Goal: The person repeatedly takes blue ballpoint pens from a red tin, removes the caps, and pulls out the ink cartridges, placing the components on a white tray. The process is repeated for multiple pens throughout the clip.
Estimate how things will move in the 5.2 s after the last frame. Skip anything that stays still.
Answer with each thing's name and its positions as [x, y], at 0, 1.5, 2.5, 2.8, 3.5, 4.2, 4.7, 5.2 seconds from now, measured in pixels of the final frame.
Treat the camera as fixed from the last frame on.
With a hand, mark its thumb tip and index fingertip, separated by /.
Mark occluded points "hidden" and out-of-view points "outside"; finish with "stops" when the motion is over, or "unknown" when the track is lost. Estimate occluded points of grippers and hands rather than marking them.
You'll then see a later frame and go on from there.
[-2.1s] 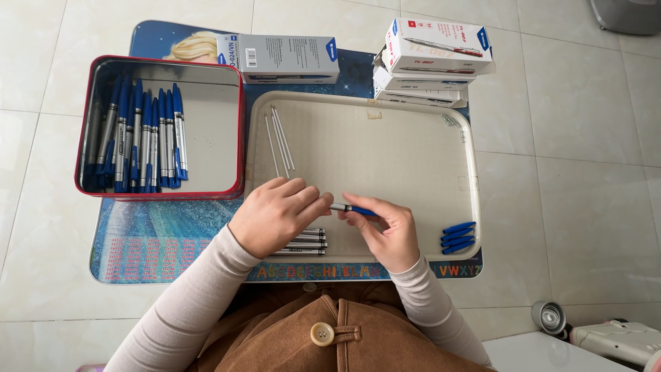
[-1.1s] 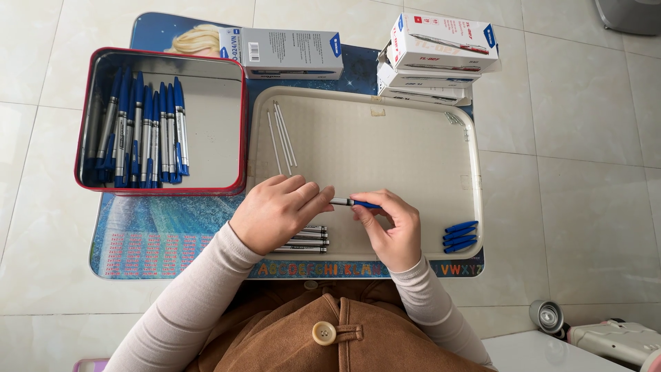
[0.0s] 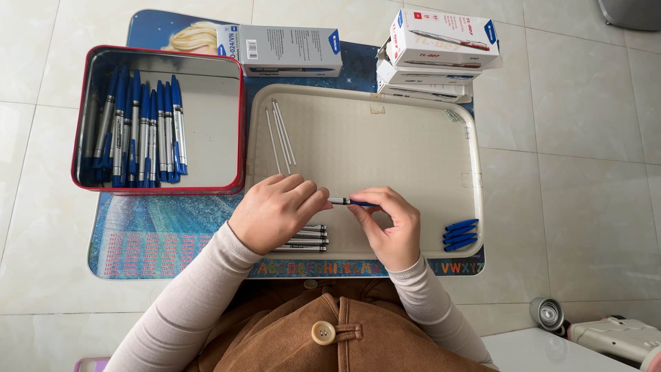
silver pen barrel with blue clip: [333, 200] [295, 208] stops
blue pen grip cap: [362, 203] [358, 217] [385, 211] [487, 146] [485, 149] [444, 221] stops
white ink cartridge: hidden [334, 215] [280, 139] [281, 131] stops
silver pen barrel with blue clip: [180, 137] [180, 137] [180, 137] [180, 137] [180, 137] [180, 137] [177, 123] [244, 121]
blue pen grip cap: [176, 90] [176, 90] [176, 90] [176, 90] [176, 90] [176, 90] [172, 88] [284, 99]
left hand: [329, 201]/[322, 197] [319, 217]/[324, 217] [283, 176]/[280, 161] [294, 187]/[293, 177] [293, 191]/[293, 188] [275, 183]/[269, 182] [187, 139]/[167, 139] [228, 138]/[221, 139]
right hand: [351, 203]/[350, 197] [338, 215]/[339, 211] [363, 205]/[362, 204] [472, 141]/[473, 138] [476, 148]/[469, 138] [451, 219]/[446, 218] [438, 215]/[430, 205] [384, 198]/[376, 187]

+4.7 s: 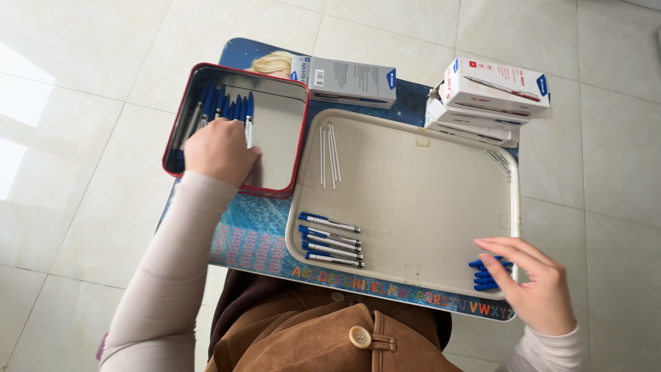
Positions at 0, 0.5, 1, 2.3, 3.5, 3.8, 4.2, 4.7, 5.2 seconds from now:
silver pen barrel with blue clip: [249, 134] [315, 142] [373, 218] [372, 215] [370, 216] [351, 196] [345, 211] [345, 226] hidden
blue pen grip cap: [250, 104] [351, 127] [419, 230] [416, 226] [414, 234] [435, 237] [440, 236] [429, 237] [419, 241]
white ink cartridge: hidden hidden hidden hidden hidden [403, 207] [409, 203] [394, 209] [386, 224]
left hand: [253, 150]/[237, 147] [298, 154]/[292, 154] [359, 214]/[364, 214] [355, 211]/[365, 211] [355, 212]/[364, 212] [335, 196]/[343, 196] [331, 209]/[332, 211] [329, 220]/[333, 224] [371, 219]/[374, 216]
right hand: [483, 257]/[476, 246] [432, 231]/[423, 219] [406, 226]/[400, 221] [407, 225]/[403, 217] [391, 228]/[393, 221] [412, 222]/[412, 217] [420, 219]/[417, 215] [405, 223]/[405, 220] [395, 235]/[392, 231]

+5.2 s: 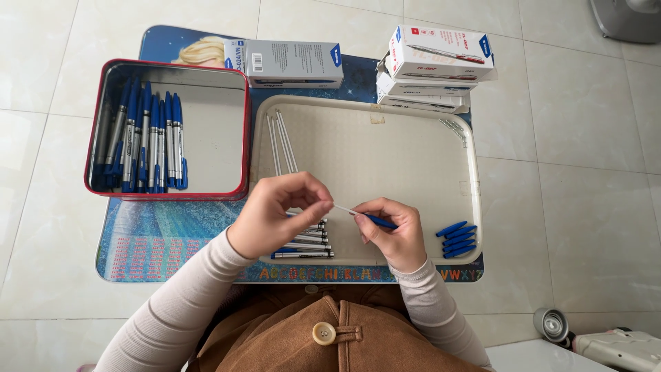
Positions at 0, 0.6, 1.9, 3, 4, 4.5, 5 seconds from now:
blue pen grip cap: [380, 220] [469, 179] [450, 220] hidden [458, 226] stops
white ink cartridge: [344, 209] [302, 149] [302, 141] stops
silver pen barrel with blue clip: [180, 155] [180, 155] [180, 155] [299, 179] [337, 209] [336, 210] [329, 215]
blue pen grip cap: [177, 107] [177, 107] [177, 107] [335, 153] [374, 210] [371, 211] [366, 218]
left hand: [328, 207]/[331, 203] [303, 184]/[307, 192] [287, 178]/[286, 176] [288, 200]/[292, 196] [327, 204]/[321, 207] [325, 204]/[319, 209] [322, 202]/[311, 213]
right hand: [356, 218]/[354, 214] [445, 168]/[443, 168] [459, 219]/[450, 210] [399, 215]/[390, 196] [364, 215]/[362, 196] [362, 215]/[357, 207] [353, 220]/[350, 212]

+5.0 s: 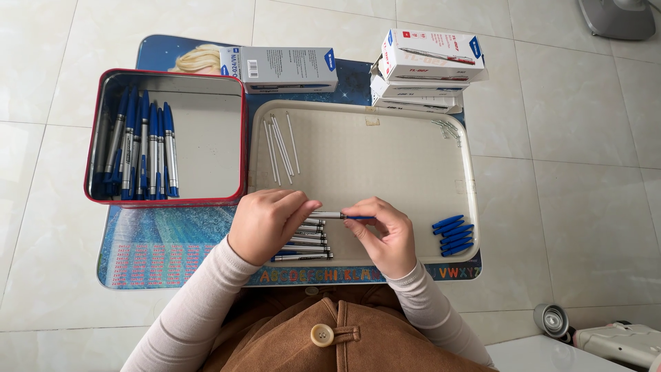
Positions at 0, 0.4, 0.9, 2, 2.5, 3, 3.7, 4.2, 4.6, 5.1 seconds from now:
silver pen barrel with blue clip: [322, 215] [320, 214] [315, 215] [302, 215] stops
blue pen grip cap: [359, 217] [369, 217] [359, 217] [366, 210] [419, 208] [470, 154] [457, 186] [458, 217] stops
white ink cartridge: hidden hidden hidden [337, 204] [320, 169] [296, 137] [306, 143] stops
silver pen barrel with blue clip: [171, 164] [171, 164] [171, 164] [171, 164] [171, 164] [171, 164] [171, 164] [177, 146] [181, 131] [186, 114]
blue pen grip cap: [168, 116] [168, 116] [168, 116] [168, 116] [168, 116] [168, 116] [168, 116] [169, 116] [169, 116] [201, 84]
left hand: [314, 202]/[304, 214] [321, 214]/[318, 212] [306, 198]/[299, 222] [299, 214]/[299, 211] [290, 186]/[290, 184] [306, 182]/[305, 187] [320, 166]/[314, 157] [254, 140]/[251, 145] [196, 153]/[173, 148] [185, 137]/[175, 128]
right hand: [346, 220]/[343, 211] [355, 218]/[351, 212] [355, 218]/[351, 228] [351, 209]/[348, 202] [398, 202]/[395, 195] [455, 154]/[454, 148] [445, 187]/[442, 178] [471, 212]/[459, 207] [432, 209]/[424, 204] [387, 213]/[377, 205]

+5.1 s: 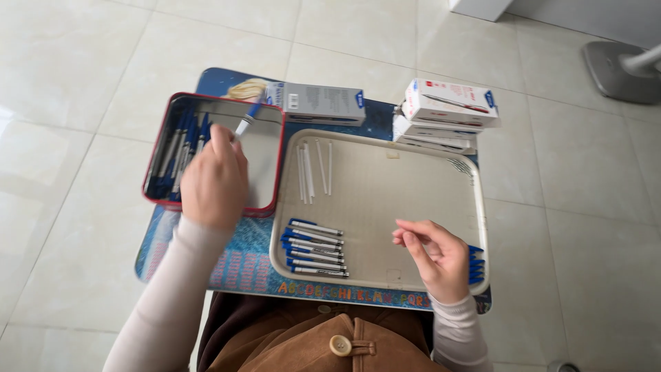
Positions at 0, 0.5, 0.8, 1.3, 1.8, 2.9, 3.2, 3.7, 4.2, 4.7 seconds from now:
silver pen barrel with blue clip: [240, 130] [370, 225] [363, 221] [358, 221] [359, 220] [359, 225] [342, 205] [333, 228] [330, 227] [327, 226]
blue pen grip cap: [255, 107] [406, 223] [399, 225] [392, 228] [393, 226] [396, 238] [410, 236] [410, 235] [403, 246] [487, 200]
white ink cartridge: hidden hidden hidden hidden hidden hidden [375, 214] [377, 213] [364, 231] [316, 170]
left hand: [234, 150]/[227, 142] [357, 228]/[356, 227] [355, 220]/[351, 219] [352, 219]/[346, 217] [354, 219]/[346, 218] [354, 220]/[341, 221] [333, 202]/[322, 206] [324, 219]/[325, 222] [349, 227]/[353, 225] [312, 193]/[315, 193]
right hand: [405, 234]/[396, 226] [401, 223]/[391, 219] [401, 226]/[384, 223] [384, 226]/[377, 221] [380, 230]/[376, 218] [366, 235]/[373, 217] [387, 225]/[386, 223] [387, 224]/[387, 221] [378, 239]/[375, 237] [464, 191]/[465, 184]

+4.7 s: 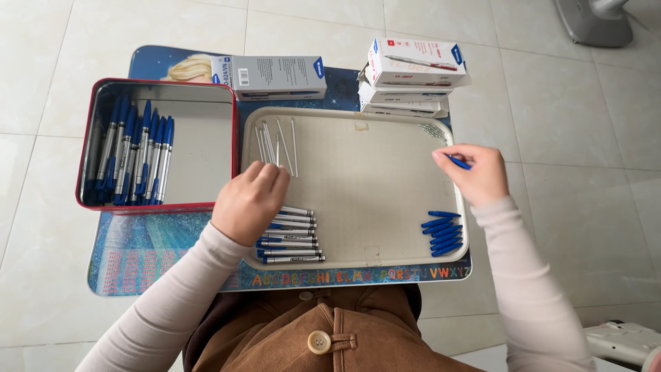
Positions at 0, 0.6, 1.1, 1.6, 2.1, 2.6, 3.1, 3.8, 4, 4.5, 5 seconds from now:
blue pen grip cap: [459, 162] [450, 150] [406, 157] [406, 170] [404, 165] [436, 153] [455, 138] [446, 186] [440, 186] [439, 197] [440, 199]
white ink cartridge: [278, 151] [273, 145] [267, 127] [268, 123] [291, 111] [378, 167] [312, 193] [304, 196] [305, 198] [306, 201] [314, 179]
left hand: [277, 176]/[280, 176] [288, 176]/[279, 171] [282, 157]/[277, 156] [276, 149]/[277, 160] [282, 153]/[277, 146] [341, 203]/[345, 191] [279, 197]/[282, 200] [270, 198]/[283, 199] [275, 191]/[283, 193] [277, 189]/[281, 194] [286, 182]/[287, 180]
right hand: [435, 156]/[436, 148] [436, 147]/[439, 139] [388, 151]/[384, 150] [383, 163]/[378, 163] [383, 150]/[368, 150] [410, 142]/[404, 147] [434, 140]/[446, 135] [428, 178]/[424, 163] [428, 187]/[427, 167] [438, 200]/[431, 187] [432, 200]/[428, 188]

